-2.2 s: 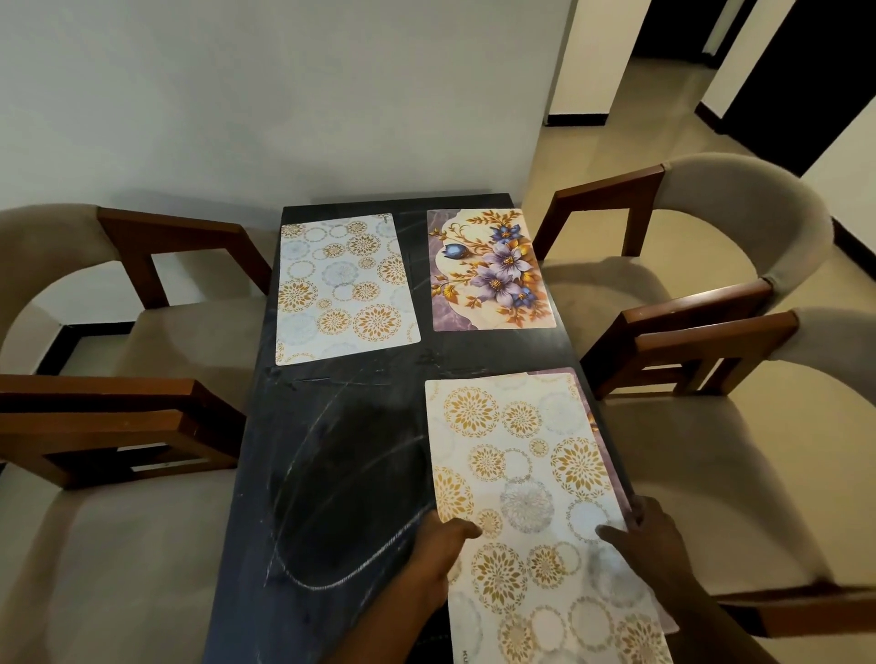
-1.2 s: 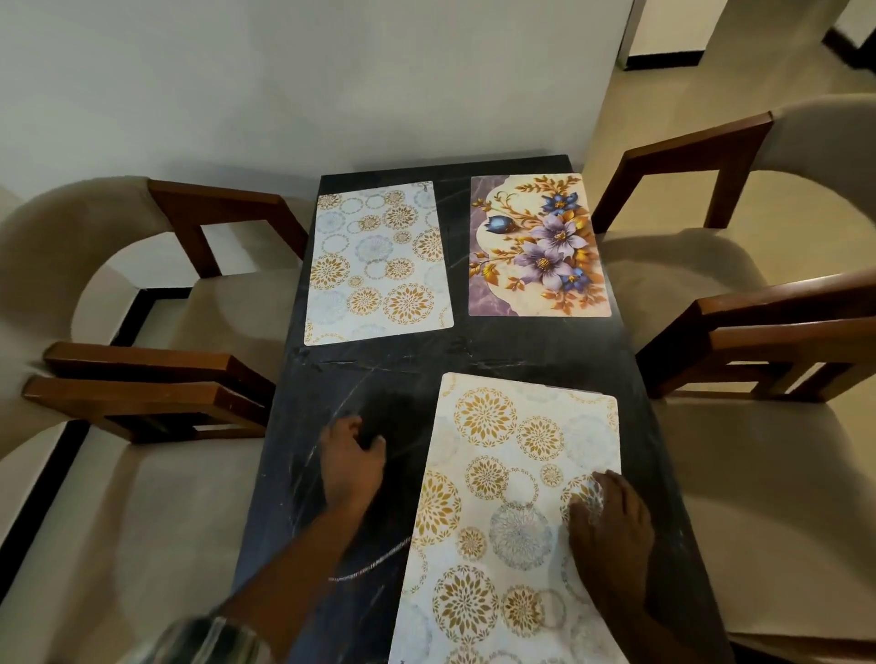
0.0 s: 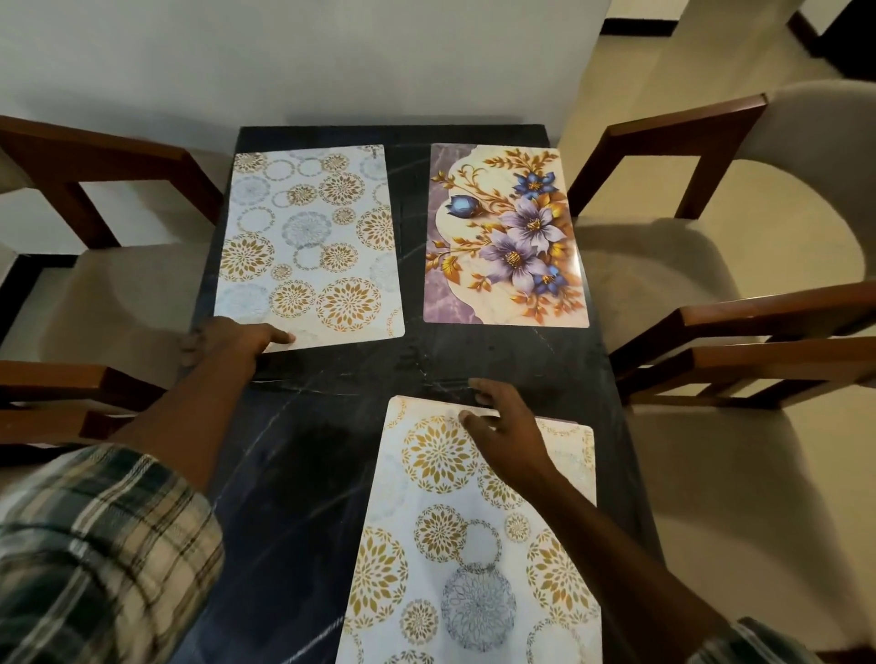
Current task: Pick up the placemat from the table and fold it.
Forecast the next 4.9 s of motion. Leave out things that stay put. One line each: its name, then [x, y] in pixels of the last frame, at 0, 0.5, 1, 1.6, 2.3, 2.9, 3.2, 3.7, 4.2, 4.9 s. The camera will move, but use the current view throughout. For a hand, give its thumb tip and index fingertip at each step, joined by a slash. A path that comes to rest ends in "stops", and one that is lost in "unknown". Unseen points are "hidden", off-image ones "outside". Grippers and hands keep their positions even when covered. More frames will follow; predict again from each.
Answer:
white placemat with gold circles: [311, 241] [329, 307] [453, 560] [465, 601] [478, 624] stops
purple floral placemat: [502, 233] [502, 233] [502, 233] [502, 233] [508, 233] [503, 236] [501, 235] [497, 427] [484, 580] [519, 595]
left hand: [298, 335]/[240, 337] [257, 436]/[251, 405] outside [395, 459]/[382, 426] [445, 312]/[440, 311] [449, 307]/[429, 307] [437, 292]/[427, 279] [406, 556]/[398, 520] outside outside
right hand: [460, 414]/[469, 383] [487, 403]/[484, 393] [565, 579]/[568, 551] [584, 589]/[600, 593] [568, 320]/[581, 309] [569, 327]/[584, 311] [566, 323]/[584, 307] [597, 534]/[593, 508] outside outside

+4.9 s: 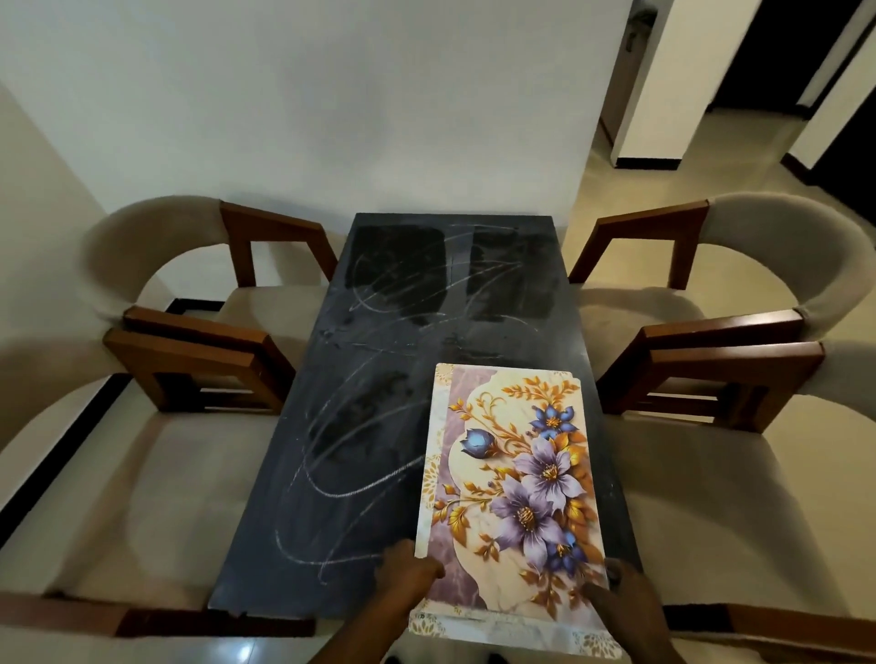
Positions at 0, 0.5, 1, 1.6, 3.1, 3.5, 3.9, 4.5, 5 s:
purple floral placemat: [513, 482] [528, 487] stops
pink plastic basket: hidden outside outside outside outside outside outside [329, 502] [334, 488]
white spray bottle with blue trigger: hidden hidden outside outside outside outside outside [291, 503] [300, 490]
dark checkered cloth: hidden hidden outside outside outside outside outside [354, 509] [360, 499]
left hand: [444, 575]/[430, 560] [437, 589]/[406, 564] outside outside outside outside outside [259, 475]/[270, 487] [255, 496]/[268, 499]
right hand: [578, 591]/[592, 575] [562, 595]/[568, 569] outside outside outside outside outside/[308, 655] [387, 501]/[377, 493] [397, 501]/[410, 485]

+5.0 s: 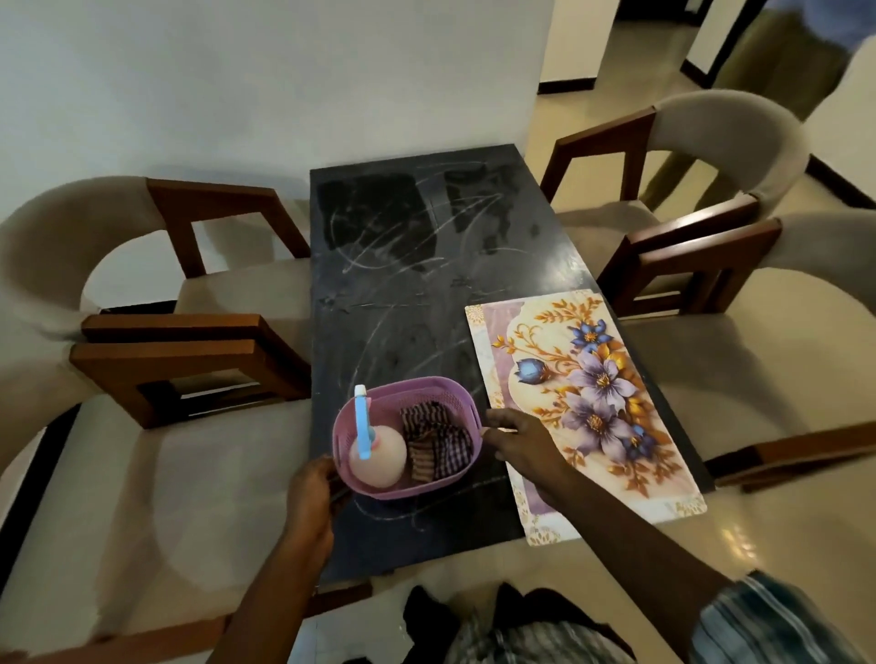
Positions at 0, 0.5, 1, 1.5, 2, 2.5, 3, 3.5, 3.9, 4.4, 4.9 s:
white placemat with gold circles: [561, 527] [561, 527] [609, 526] [625, 518] [628, 522] [638, 521] [667, 509] [695, 547] outside outside outside
purple floral placemat: [582, 397] [571, 398] [580, 397] [576, 396] [579, 398] [581, 396] [593, 397] [579, 400] [485, 405] outside outside
left hand: [338, 463]/[352, 462] [488, 532]/[475, 517] [547, 489]/[537, 488] [564, 479]/[538, 475] [563, 474]/[529, 475] [555, 478]/[518, 473] [574, 463]/[560, 447] [548, 468]/[535, 445] [435, 567]/[415, 533] outside outside
right hand: [481, 430]/[482, 415] [619, 468]/[636, 447] [647, 505]/[644, 468] [653, 488]/[652, 469] [656, 509]/[652, 474] [667, 496]/[661, 471] [680, 465]/[679, 456] [666, 454]/[654, 445] [595, 466]/[578, 444] outside outside

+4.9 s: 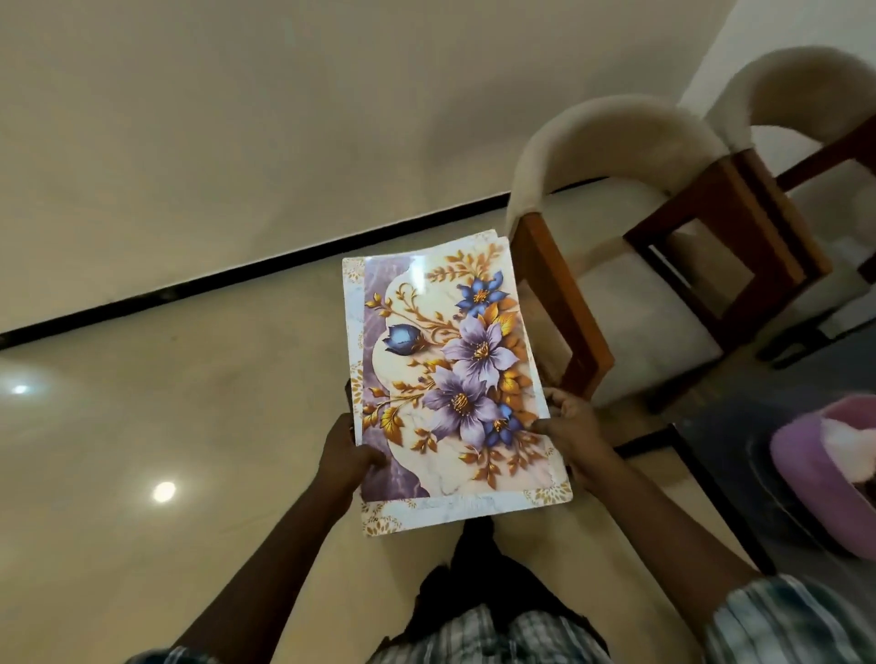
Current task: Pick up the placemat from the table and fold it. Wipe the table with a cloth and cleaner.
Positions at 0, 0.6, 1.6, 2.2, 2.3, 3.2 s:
white placemat with gold circles: [465, 508] [441, 440] [447, 410] [447, 410] [447, 410] hidden
purple floral placemat: [448, 372] [424, 404] [425, 396] [425, 396] [425, 396] hidden
left hand: [383, 466]/[383, 431] [384, 470]/[380, 453] [431, 428]/[436, 424] [639, 444]/[647, 436] [702, 456]/[710, 448] outside
right hand: [523, 427]/[525, 403] [487, 428]/[479, 414] [500, 427]/[501, 419] [719, 494]/[718, 474] [785, 517]/[787, 495] [856, 501]/outside

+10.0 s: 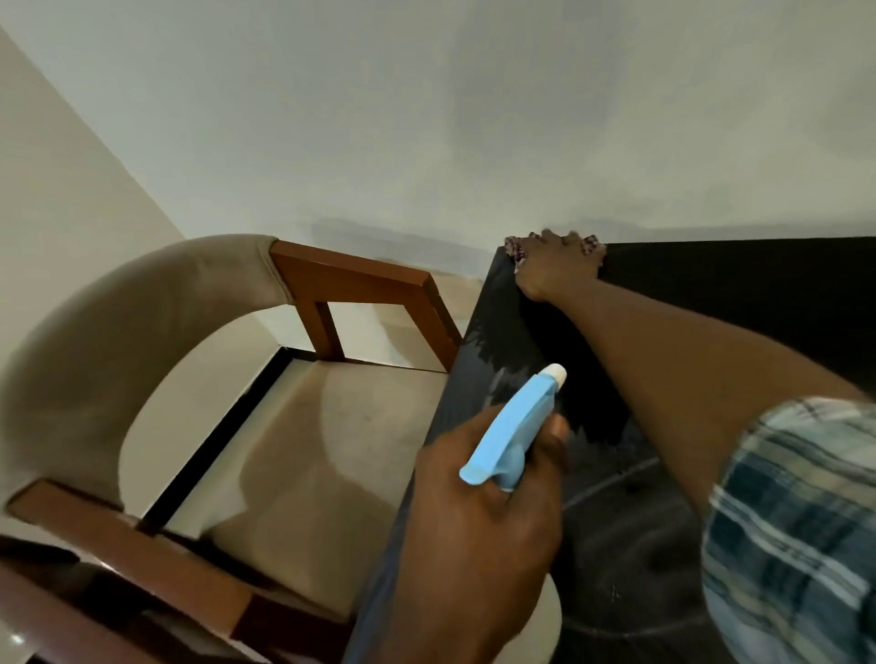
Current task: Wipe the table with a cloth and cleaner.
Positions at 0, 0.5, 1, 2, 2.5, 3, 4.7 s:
white spray bottle with blue trigger: [517, 527] [502, 544] [486, 579] outside outside outside hidden
dark checkered cloth: [552, 249] [562, 239] [634, 397] [443, 661] [361, 523] [460, 366] outside
left hand: [567, 427]/[542, 404] [551, 442]/[530, 433] [513, 419]/[500, 419] outside outside outside unknown
right hand: [515, 270]/[517, 244] [548, 273]/[569, 245] [720, 422]/[685, 382] outside/[430, 642] [378, 578]/[377, 500] [431, 409]/[440, 359] outside

